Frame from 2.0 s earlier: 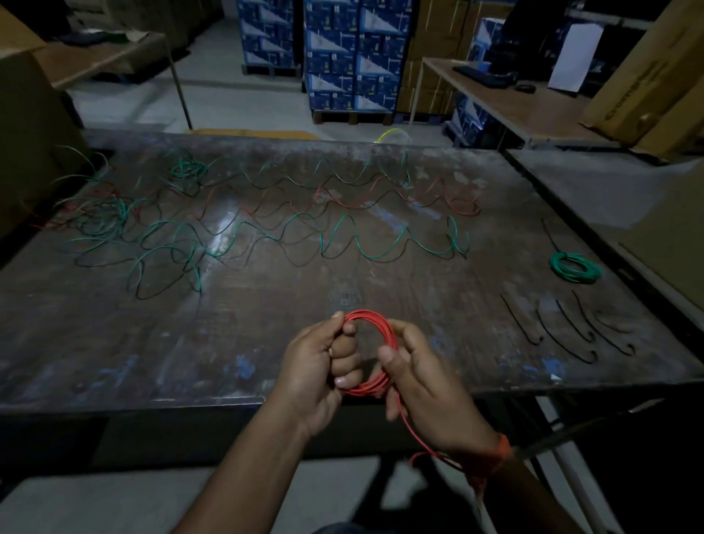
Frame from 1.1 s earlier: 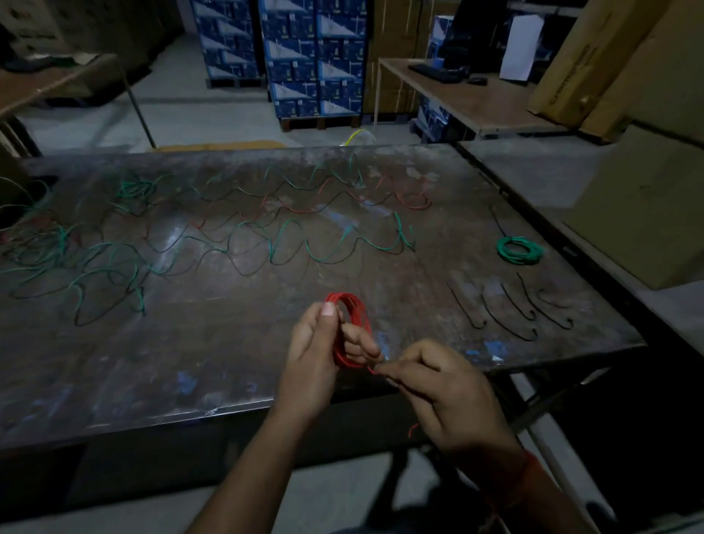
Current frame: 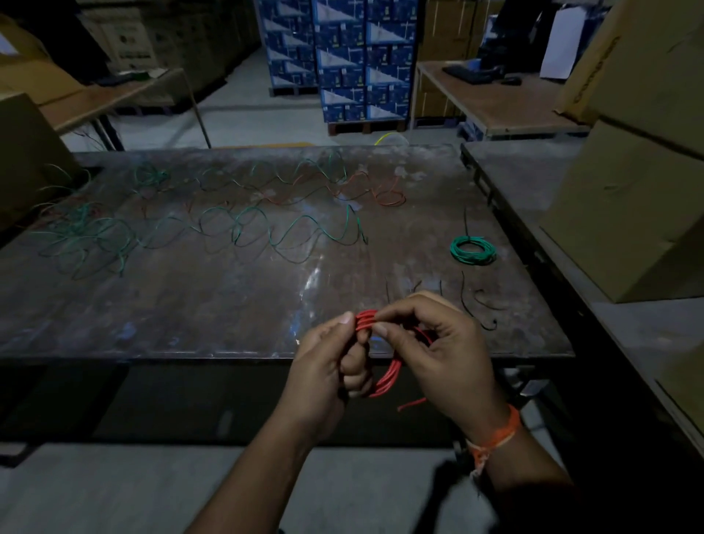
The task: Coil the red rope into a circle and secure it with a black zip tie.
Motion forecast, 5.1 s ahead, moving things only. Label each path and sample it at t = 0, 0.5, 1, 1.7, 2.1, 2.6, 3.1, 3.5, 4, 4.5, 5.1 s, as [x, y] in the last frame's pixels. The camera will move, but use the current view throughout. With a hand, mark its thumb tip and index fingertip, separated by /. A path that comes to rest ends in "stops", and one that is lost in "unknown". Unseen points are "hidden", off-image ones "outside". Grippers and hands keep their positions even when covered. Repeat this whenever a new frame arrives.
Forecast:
red rope: [385, 352] [380, 346] [344, 320] [283, 307] [275, 311] [273, 313] [272, 315] [264, 307] [263, 318] [239, 321] [219, 306]
left hand: [353, 316]/[365, 342] [351, 301]/[364, 331] [322, 278]/[330, 295] [261, 269]/[243, 288] [253, 272]/[237, 290] [251, 279]/[236, 300] [246, 278]/[238, 302] [237, 277]/[239, 302] [230, 285]/[222, 309] [205, 292]/[205, 314] [199, 273]/[201, 295]
right hand: [379, 326]/[377, 322] [395, 308]/[381, 331] [355, 289]/[348, 313] [337, 282]/[329, 279] [284, 323]/[277, 313] [325, 294]/[324, 282] [292, 331]/[273, 320] [249, 335]/[271, 286] [293, 322]/[298, 321] [260, 333]/[256, 368] [228, 310]/[244, 290]

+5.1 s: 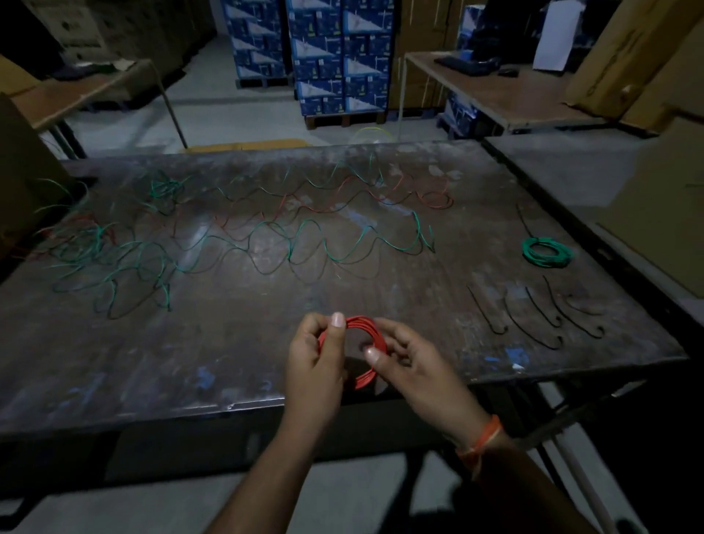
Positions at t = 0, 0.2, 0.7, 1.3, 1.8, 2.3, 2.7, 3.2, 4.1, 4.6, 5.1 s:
red rope: [357, 349] [362, 342] [431, 286] [450, 263] [433, 245] [423, 252] [417, 255] [412, 252] [429, 298] [450, 299] [446, 298]
black zip tie: [485, 314] [485, 314] [485, 314] [485, 314] hidden hidden hidden hidden [471, 286] [488, 282] [458, 300]
left hand: [339, 314]/[342, 339] [343, 307]/[345, 332] [424, 252]/[417, 274] [444, 242]/[429, 262] [410, 218]/[409, 231] [397, 227]/[401, 242] [393, 229]/[397, 244] [388, 229]/[393, 244] [409, 274]/[416, 280] [438, 269]/[436, 282] [437, 270]/[436, 280]
right hand: [365, 351]/[366, 324] [367, 347]/[365, 331] [450, 270]/[440, 263] [482, 240]/[481, 250] [452, 259]/[451, 279] [434, 274]/[443, 268] [443, 265]/[452, 264] [446, 249]/[437, 253] [459, 282]/[452, 295] [494, 288]/[489, 297] [460, 293]/[461, 291]

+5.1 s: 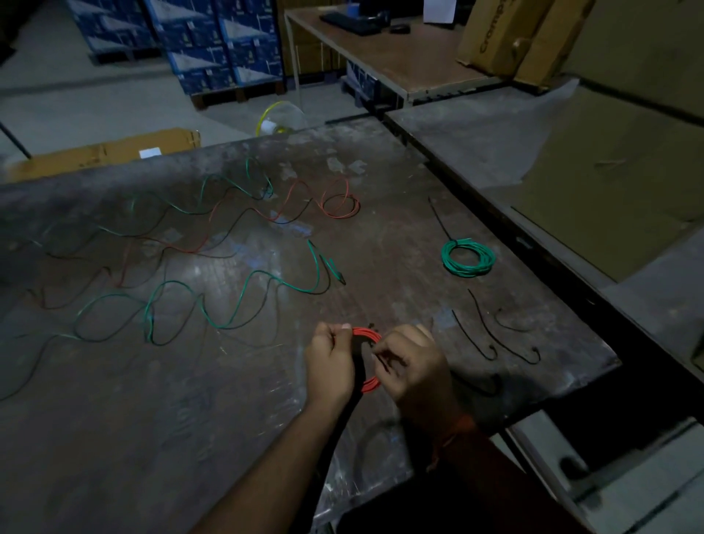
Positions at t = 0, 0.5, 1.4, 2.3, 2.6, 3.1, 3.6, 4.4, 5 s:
red rope: [364, 359] [366, 364] [365, 368] [364, 370] stops
black zip tie: [380, 355] [371, 340] [374, 316] [361, 327] stops
left hand: [346, 325]/[349, 336] [363, 325]/[368, 342] [356, 335]/[361, 342] stops
right hand: [377, 356]/[378, 356] [380, 341]/[376, 348] [381, 325]/[378, 318] [372, 330]/[369, 329] [372, 332]/[371, 332] [368, 334]/[373, 338] [370, 332]/[371, 336] stops

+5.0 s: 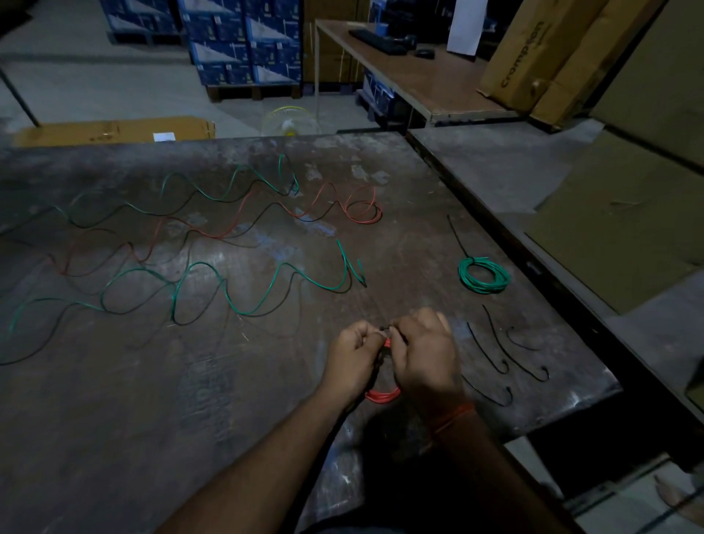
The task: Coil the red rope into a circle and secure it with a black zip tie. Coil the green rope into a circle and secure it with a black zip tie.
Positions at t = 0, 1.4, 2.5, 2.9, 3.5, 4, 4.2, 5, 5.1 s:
red rope: [383, 374] [449, 363] [526, 349] [540, 353] [536, 337] [467, 288] [455, 288] [440, 283] [440, 283]
black zip tie: [386, 328] [446, 324] [496, 314] [501, 309] [501, 274] [427, 238] [422, 248] stops
left hand: [383, 334]/[380, 346] [448, 326]/[446, 336] [519, 312]/[512, 324] [534, 321]/[529, 333] [525, 299]/[528, 320] [452, 260]/[463, 272] [438, 263]/[447, 274] [424, 271]/[422, 278] [410, 274]/[411, 282]
right hand: [397, 330]/[395, 334] [441, 305]/[446, 313] [499, 300]/[514, 305] [501, 288]/[522, 297] [528, 237]/[527, 243] [481, 290]/[481, 284] [464, 292]/[469, 288] [466, 284]/[465, 278] [454, 286]/[452, 281]

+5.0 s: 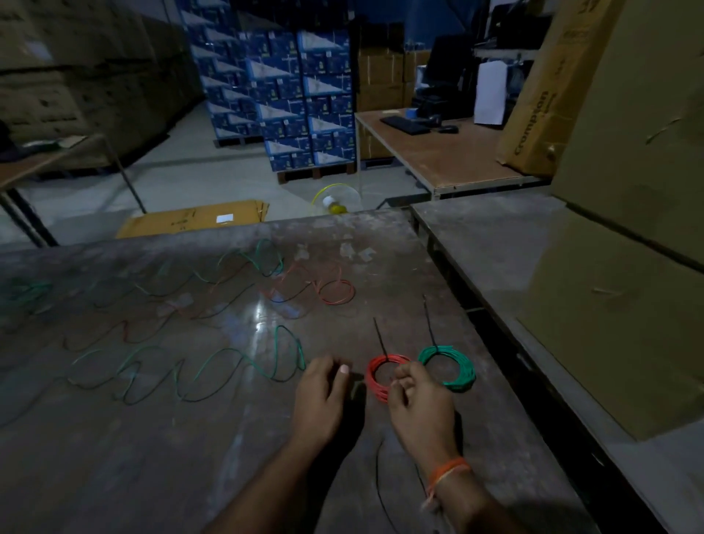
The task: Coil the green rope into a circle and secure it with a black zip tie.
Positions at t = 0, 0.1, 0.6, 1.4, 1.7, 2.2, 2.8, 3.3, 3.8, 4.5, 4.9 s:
green rope: [174, 369] [174, 369] [174, 369] [55, 397] [33, 415] [49, 432] [60, 413] [42, 461] outside outside outside
left hand: [346, 366]/[351, 373] [325, 370]/[332, 378] [208, 378]/[217, 379] [144, 398]/[122, 392] [142, 431]/[157, 421] [130, 510]/[151, 498] outside outside outside outside outside
right hand: [394, 385]/[393, 376] [376, 387]/[372, 381] [272, 372]/[297, 359] [202, 375]/[202, 390] [182, 380]/[171, 394] [180, 451]/[181, 449] [156, 435]/[148, 439] [152, 470]/[139, 480] outside outside outside

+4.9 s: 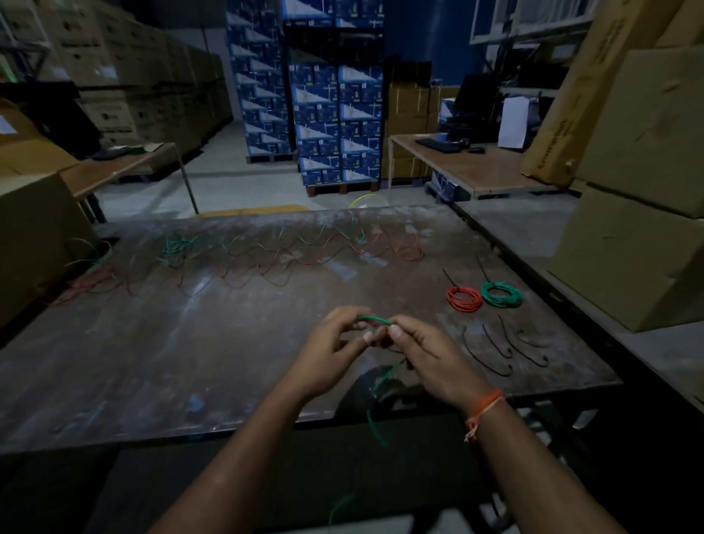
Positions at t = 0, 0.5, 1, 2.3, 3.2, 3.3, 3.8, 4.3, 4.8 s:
green rope: [380, 369] [398, 275] [398, 304] [416, 322] [368, 333] [364, 337] [378, 373] [389, 374] [378, 379]
left hand: [372, 331]/[379, 316] [322, 252]/[328, 265] [336, 227]/[354, 221] [386, 290]/[404, 301] [322, 308]/[330, 303] [314, 311]/[322, 307] [343, 321]/[362, 330] [366, 346]/[381, 370] [361, 349]/[354, 371]
right hand: [390, 325]/[375, 338] [420, 296]/[411, 297] [428, 347]/[421, 345] [413, 299]/[409, 318] [407, 377]/[408, 373] [413, 379]/[413, 376] [390, 347]/[378, 349] [372, 343]/[369, 326] [387, 351]/[392, 367]

